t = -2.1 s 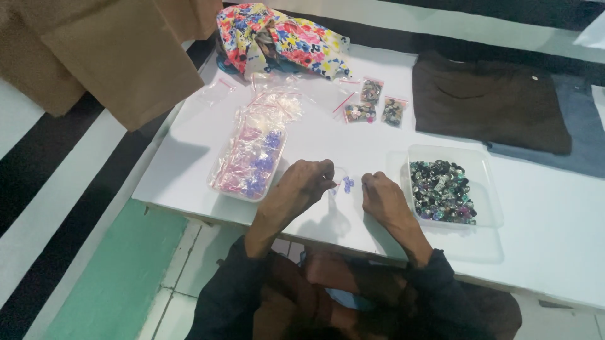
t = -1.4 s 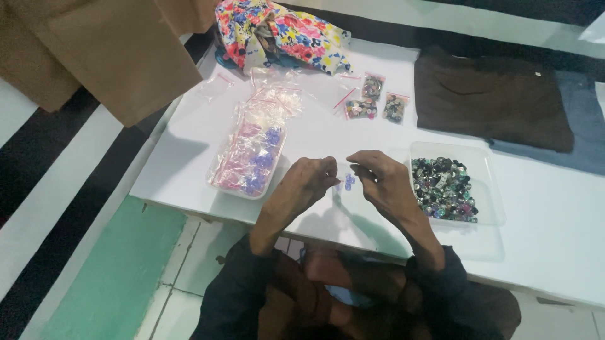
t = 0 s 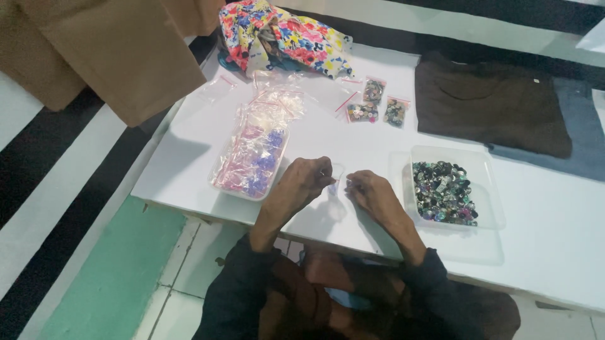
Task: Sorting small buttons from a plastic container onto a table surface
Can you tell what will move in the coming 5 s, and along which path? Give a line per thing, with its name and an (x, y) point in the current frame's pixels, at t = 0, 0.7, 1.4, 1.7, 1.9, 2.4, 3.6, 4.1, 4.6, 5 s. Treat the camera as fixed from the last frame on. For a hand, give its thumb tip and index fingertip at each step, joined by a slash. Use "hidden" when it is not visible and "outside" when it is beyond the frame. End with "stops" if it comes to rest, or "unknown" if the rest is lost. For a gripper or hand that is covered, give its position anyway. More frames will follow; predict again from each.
small clear zip bag: (336, 182) (335, 184) (347, 179) (349, 173) (339, 172) (338, 179) (338, 173) (310, 140) (259, 130) (256, 134)
few purple buttons: (349, 187) (359, 170) hidden hidden hidden hidden hidden hidden hidden hidden
left hand: (326, 181)/(329, 176) (333, 183)/(332, 180) (345, 185)/(340, 182) (359, 176)/(347, 134) (351, 159)/(344, 147) (341, 156)/(340, 156) (334, 155)/(331, 156) (292, 136)/(287, 132) (244, 128)/(241, 122) (242, 127)/(247, 113)
right hand: (350, 187)/(347, 180) (360, 173)/(357, 163) (350, 185)/(353, 152) (359, 174)/(355, 145) (352, 166)/(353, 142) (346, 161)/(341, 160) (337, 176)/(340, 166) (321, 140)/(324, 131) (265, 133)/(270, 111) (261, 152)/(261, 131)

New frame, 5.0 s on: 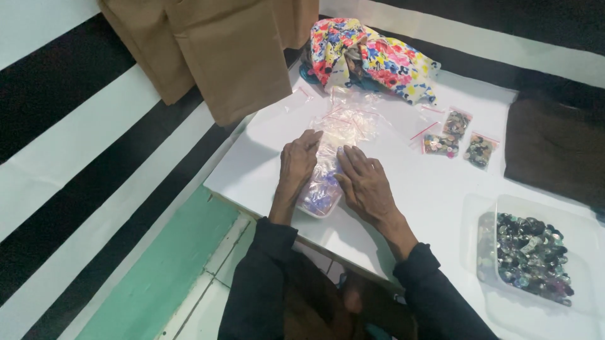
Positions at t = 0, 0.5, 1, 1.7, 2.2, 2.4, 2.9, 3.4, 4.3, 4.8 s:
left hand: (317, 145)/(324, 132) (317, 143)/(321, 134) (314, 140)/(318, 131) (326, 129)/(325, 118) (498, 229)/(504, 226) (505, 242)/(507, 248) (506, 242)/(508, 249) (519, 245)/(520, 247) (515, 242)/(531, 234) (518, 246)/(541, 230)
right hand: (334, 175)/(336, 153) (337, 174)/(337, 153) (338, 176)/(339, 151) (403, 189)/(406, 167) (554, 244)/(541, 235) (556, 264)/(539, 250) (553, 273)/(547, 264) (568, 262)/(557, 249) (542, 275)/(540, 254) (531, 264)/(524, 253)

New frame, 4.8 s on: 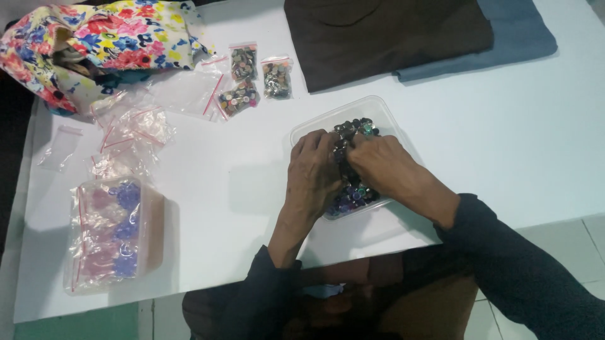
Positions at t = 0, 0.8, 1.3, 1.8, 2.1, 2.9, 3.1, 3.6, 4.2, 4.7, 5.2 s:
purple button: hidden hidden hidden hidden hidden (344, 138) (342, 136) (296, 164) (241, 201) (245, 204) (245, 204)
purple button: hidden hidden hidden hidden hidden (350, 134) (348, 131) (298, 163) (245, 200) (249, 202) (252, 204)
left hand: (335, 166)/(340, 140) (331, 153)/(339, 144) (333, 159)/(339, 155) (327, 157)/(337, 140) (334, 153)/(339, 141) (349, 149)/(345, 141) (348, 150)/(346, 140) (304, 174)/(297, 164) (246, 207)/(241, 201) (244, 207)/(237, 192) (314, 185)/(318, 179)
right hand: (366, 165)/(358, 157) (367, 157)/(361, 154) (365, 154)/(357, 142) (351, 159)/(348, 149) (353, 155)/(351, 154) (347, 128)/(344, 142) (347, 128)/(345, 142) (301, 166)/(294, 156) (250, 206)/(245, 200) (336, 189)/(323, 185) (359, 163)/(342, 157)

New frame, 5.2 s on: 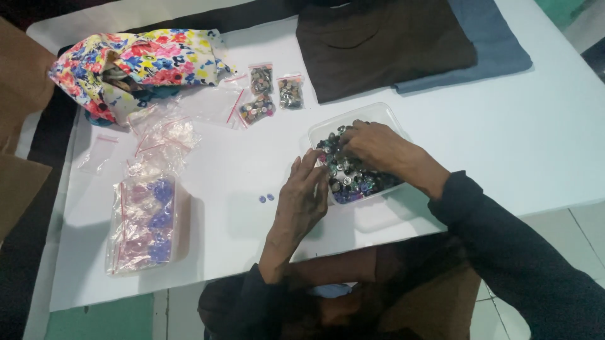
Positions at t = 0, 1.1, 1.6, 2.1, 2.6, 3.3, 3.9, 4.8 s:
left hand: (325, 176)/(329, 172) (324, 152)/(331, 146) (328, 158)/(334, 146) (346, 162)/(350, 156) (339, 163)/(348, 154) (332, 158)/(346, 148) (330, 163)/(343, 158) (332, 159)/(343, 150)
right hand: (363, 161)/(348, 157) (363, 179)/(357, 176) (358, 154)/(353, 149) (357, 159)/(349, 153) (366, 156)/(361, 153) (374, 148)/(365, 147) (362, 150)/(352, 148) (365, 134)/(361, 133)

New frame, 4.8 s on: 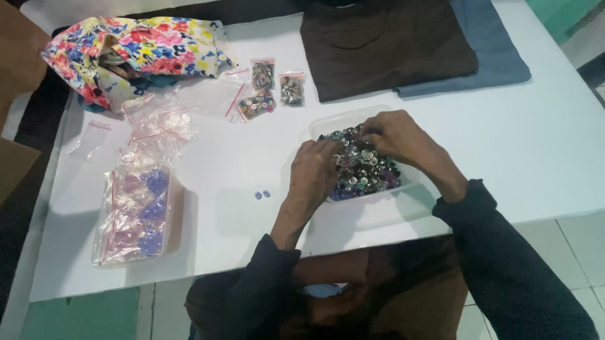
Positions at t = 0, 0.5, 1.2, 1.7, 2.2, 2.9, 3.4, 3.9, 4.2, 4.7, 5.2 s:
small bunch of purple buttons: hidden hidden hidden hidden hidden hidden hidden hidden hidden (340, 149) (270, 206)
left hand: (332, 158)/(343, 150) (328, 155)/(337, 150) (329, 156)/(341, 148) (331, 153)/(339, 147) (345, 156)/(342, 150) (339, 158)/(340, 152) (339, 160)/(341, 152) (338, 162)/(341, 152) (340, 163)/(342, 152) (340, 161)/(343, 153) (262, 213)/(259, 206)
right hand: (366, 135)/(362, 134) (368, 140)/(359, 139) (387, 131)/(374, 128) (352, 151)/(347, 152) (343, 148)/(343, 148) (368, 156)/(362, 151) (378, 147)/(370, 149) (385, 159)/(381, 157) (357, 153)/(352, 150) (351, 156)/(344, 151) (279, 205)/(278, 206)

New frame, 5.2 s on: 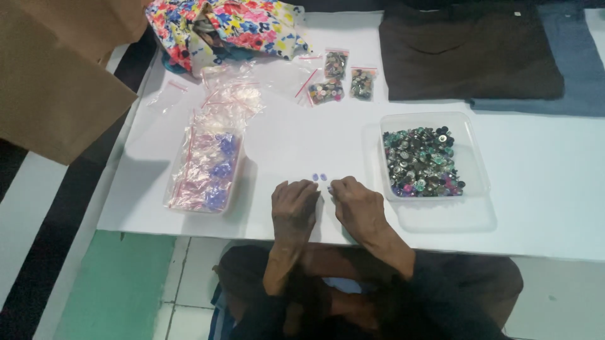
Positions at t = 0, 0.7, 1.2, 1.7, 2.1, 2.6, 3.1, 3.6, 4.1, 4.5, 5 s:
left hand: (319, 195)/(318, 187) (319, 188)/(314, 172) (320, 189)/(318, 172) (319, 201)/(308, 176) (390, 198)/(396, 192) (398, 196)/(416, 176) (403, 188)/(413, 182) (409, 186)/(417, 168) (417, 179)/(421, 175) (418, 181)/(422, 179) (421, 182)/(427, 179)
right hand: (335, 191)/(334, 191) (322, 188)/(326, 173) (324, 186)/(328, 169) (331, 197)/(340, 169) (457, 185)/(442, 172) (442, 177)/(426, 177) (447, 189)/(434, 188) (431, 169)/(434, 168) (435, 174)/(427, 179) (445, 173)/(440, 170) (458, 161)/(454, 160)

